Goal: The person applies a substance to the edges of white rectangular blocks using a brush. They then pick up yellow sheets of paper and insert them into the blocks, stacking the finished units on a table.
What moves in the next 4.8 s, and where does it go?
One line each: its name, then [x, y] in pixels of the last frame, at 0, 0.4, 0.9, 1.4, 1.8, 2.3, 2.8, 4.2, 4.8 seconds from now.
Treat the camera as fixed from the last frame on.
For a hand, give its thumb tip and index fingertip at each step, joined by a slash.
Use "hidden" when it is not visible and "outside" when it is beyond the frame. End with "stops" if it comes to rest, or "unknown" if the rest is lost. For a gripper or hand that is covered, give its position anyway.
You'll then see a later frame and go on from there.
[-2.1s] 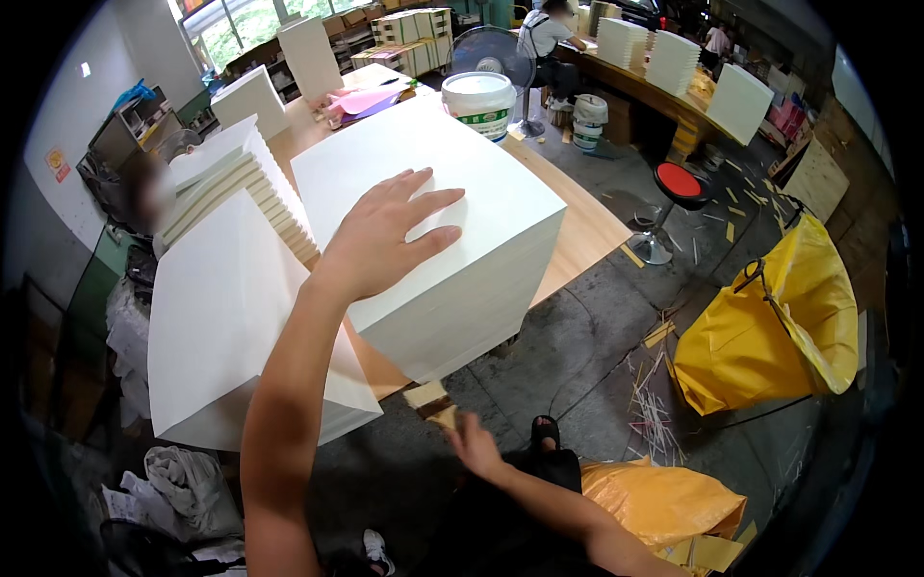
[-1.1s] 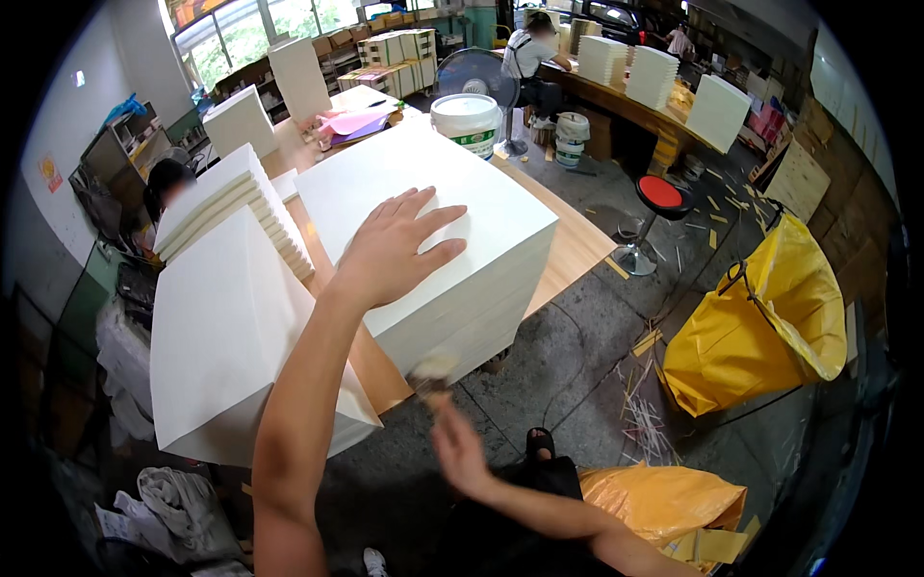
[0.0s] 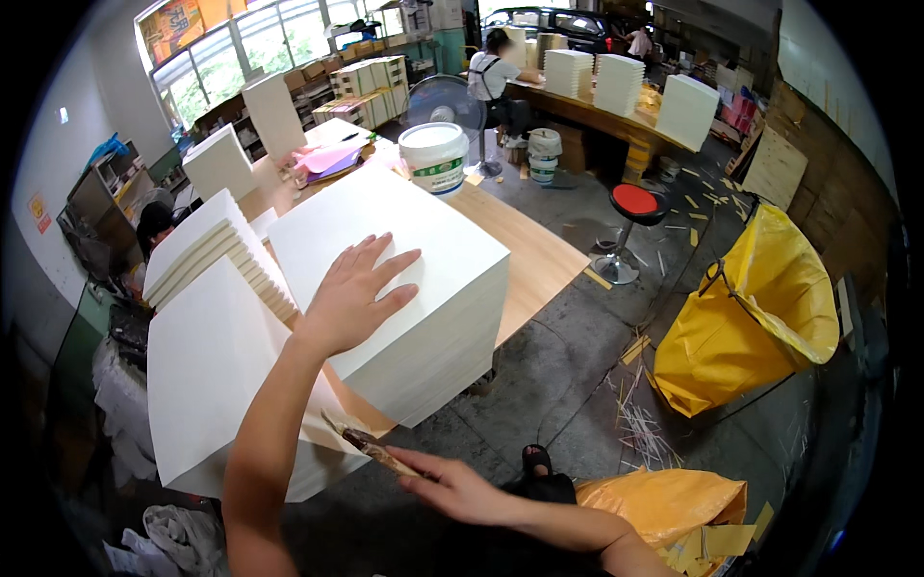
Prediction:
wide wooden-handled glue brush: [367, 444] [530, 308] [512, 302] [389, 426] [380, 430] [383, 439] [489, 368] [412, 443] [455, 415]
left hand: [406, 291]/[413, 255] [404, 290]/[412, 256] [392, 295]/[409, 258] [392, 298]/[408, 259] [398, 296]/[415, 257] [396, 299]/[409, 258] stops
right hand: [405, 484]/[391, 452] [538, 348]/[534, 321] [547, 344]/[531, 323] [433, 477]/[418, 440] [430, 476]/[411, 436] [413, 484]/[405, 450] [498, 406]/[494, 384] [431, 472]/[425, 451] [464, 446]/[463, 430]

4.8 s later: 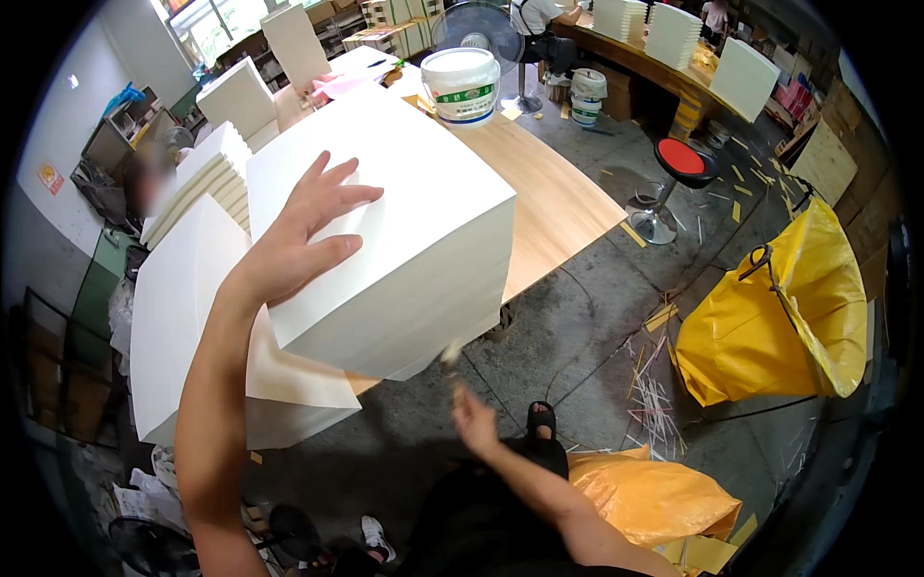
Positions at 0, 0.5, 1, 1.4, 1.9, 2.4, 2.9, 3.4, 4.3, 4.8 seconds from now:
wide wooden-handled glue brush: [453, 371] [506, 342] [625, 315] [689, 238] [698, 184] [626, 113] [516, 46] [460, 67] [460, 91] [447, 63]
white round bucket lid: [459, 63] [459, 63] [459, 63] [459, 63] [459, 63] [459, 63] [454, 66] [432, 79] [438, 138] [450, 144]
left hand: [353, 252]/[376, 199] [343, 250]/[359, 210] [409, 228]/[393, 208] [583, 259]/[591, 264] [620, 162]/[622, 166] [472, 115]/[473, 120] [435, 102]/[428, 113] [440, 126]/[446, 128] [461, 176]/[468, 173] [477, 175]/[481, 171]
right hand: [458, 406]/[460, 388] [519, 374]/[520, 353] [630, 344]/[630, 338] [691, 257]/[692, 256] [702, 204]/[704, 209] [640, 121]/[641, 123] [534, 51]/[535, 52] [466, 55]/[466, 57] [458, 82]/[453, 85] [452, 50]/[454, 54]

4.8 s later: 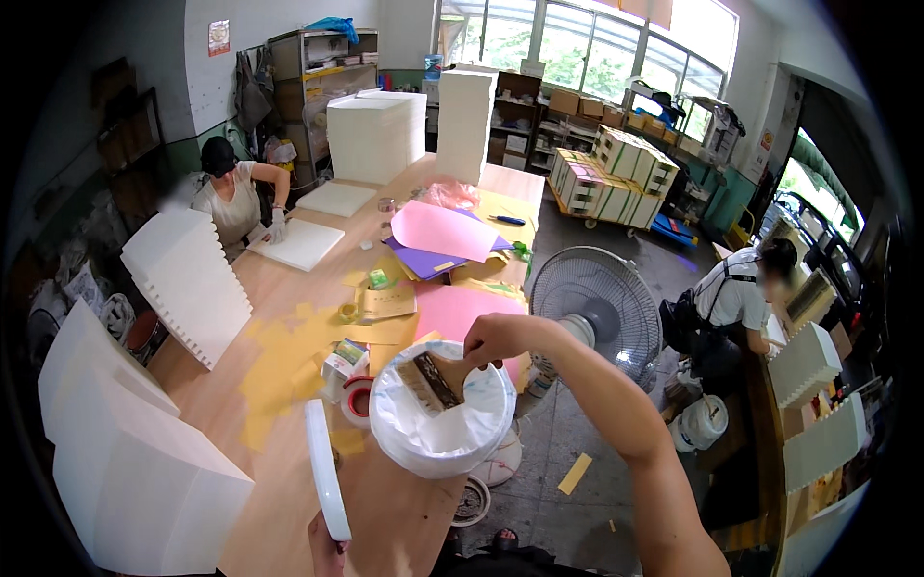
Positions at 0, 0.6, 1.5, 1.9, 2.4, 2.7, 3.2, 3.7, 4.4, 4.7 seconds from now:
wide wooden-handled glue brush: [436, 379] [443, 384] [515, 432] [611, 566] hidden hidden hidden hidden hidden hidden
white round bucket lid: [326, 470] [332, 480] [405, 383] [455, 405] stops
left hand: [325, 514]/[336, 515] [328, 513]/[341, 518] [351, 418]/[358, 423] [358, 369]/[358, 372] outside outside outside outside unknown
right hand: [468, 363]/[474, 365] [486, 374]/[487, 367] [524, 478]/[519, 473] outside/[598, 576] unknown

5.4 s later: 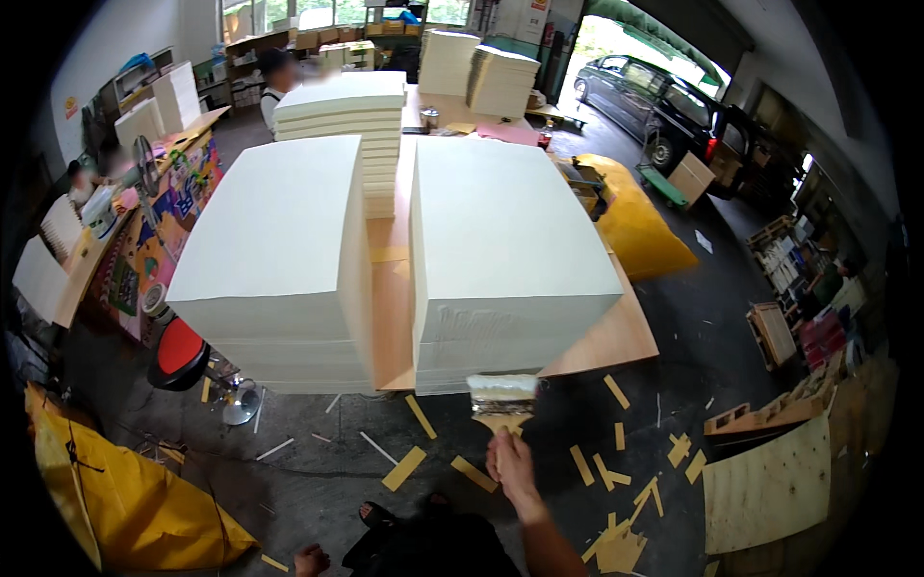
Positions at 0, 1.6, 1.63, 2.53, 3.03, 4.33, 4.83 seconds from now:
wide wooden-handled glue brush: [502, 404] [557, 377] [560, 367] [568, 359] [533, 361] [548, 356] [437, 359]
left hand: [315, 546]/[317, 552] [364, 494]/[366, 499] [371, 487]/[374, 492] [531, 265]/[556, 256] [516, 269]/[539, 267] [518, 265]/[539, 264] [531, 271]/[550, 269]
right hand: [506, 431]/[493, 447] [545, 416]/[545, 421] [553, 409]/[553, 416] [540, 407]/[564, 375] [507, 395]/[524, 372] [507, 411]/[536, 373] [409, 410]/[447, 379]

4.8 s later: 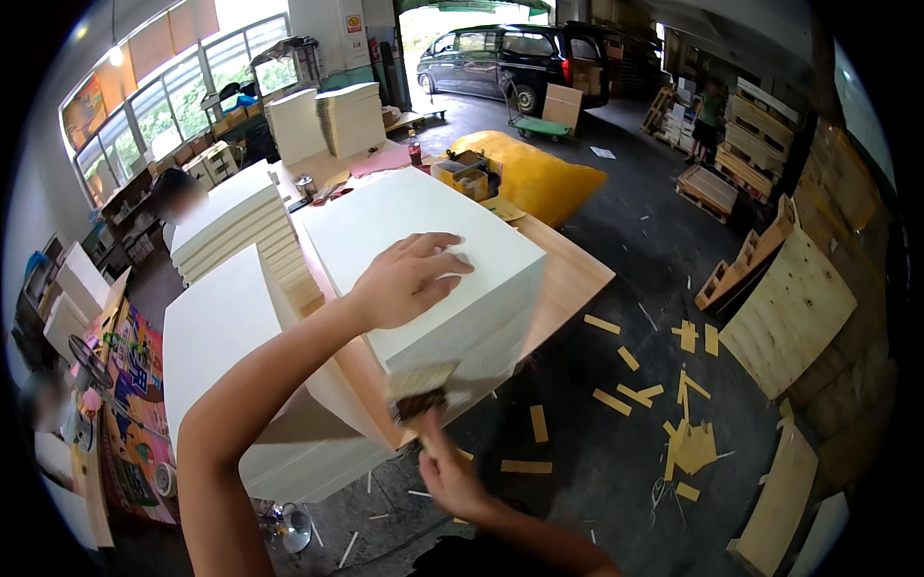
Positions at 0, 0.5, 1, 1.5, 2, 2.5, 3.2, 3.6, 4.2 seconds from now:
wide wooden-handled glue brush: [420, 400] [430, 430] [488, 386] [501, 329] [507, 336] [545, 325] [492, 398] [521, 408] [518, 395]
left hand: [449, 284]/[465, 272] [449, 283]/[464, 269] [443, 276]/[460, 259] [436, 279]/[453, 261] [441, 280]/[460, 259] [440, 278]/[455, 253] [441, 277]/[452, 253] stops
right hand: [426, 454]/[438, 412] [442, 467]/[445, 433] [516, 403]/[521, 392] [531, 346]/[541, 334] [530, 348]/[539, 340] [557, 338]/[572, 338] [517, 402]/[521, 393] [521, 434]/[523, 427] [528, 406]/[539, 408]

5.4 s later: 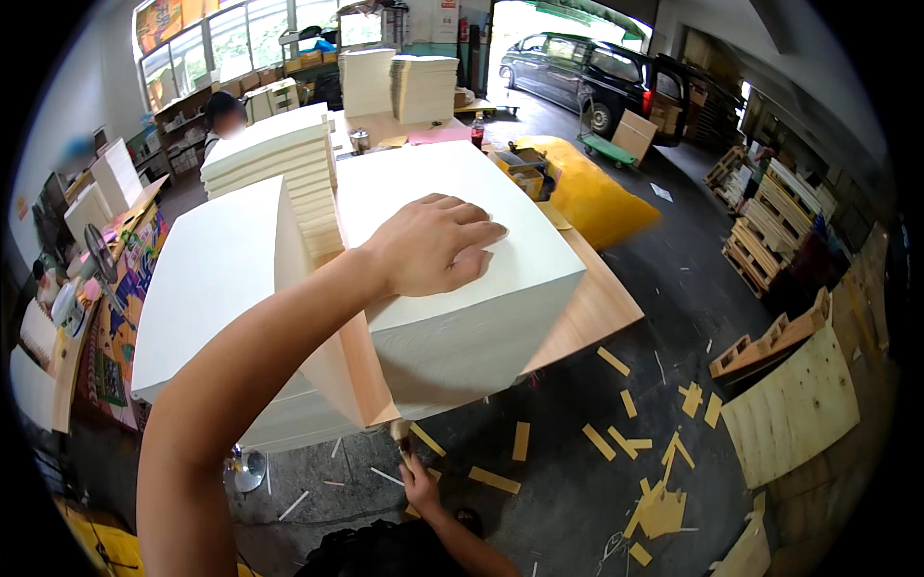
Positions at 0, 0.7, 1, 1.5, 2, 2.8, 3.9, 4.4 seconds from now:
wide wooden-handled glue brush: [403, 441] [500, 417] [399, 442] [408, 441] [387, 438] [505, 374] [393, 410] [355, 407]
right hand: [405, 467]/[414, 450] [471, 445]/[480, 431] [402, 475]/[408, 458] [412, 469]/[419, 455] [395, 467]/[399, 445] [519, 417]/[512, 401] [425, 453]/[416, 421] [377, 463]/[376, 417]

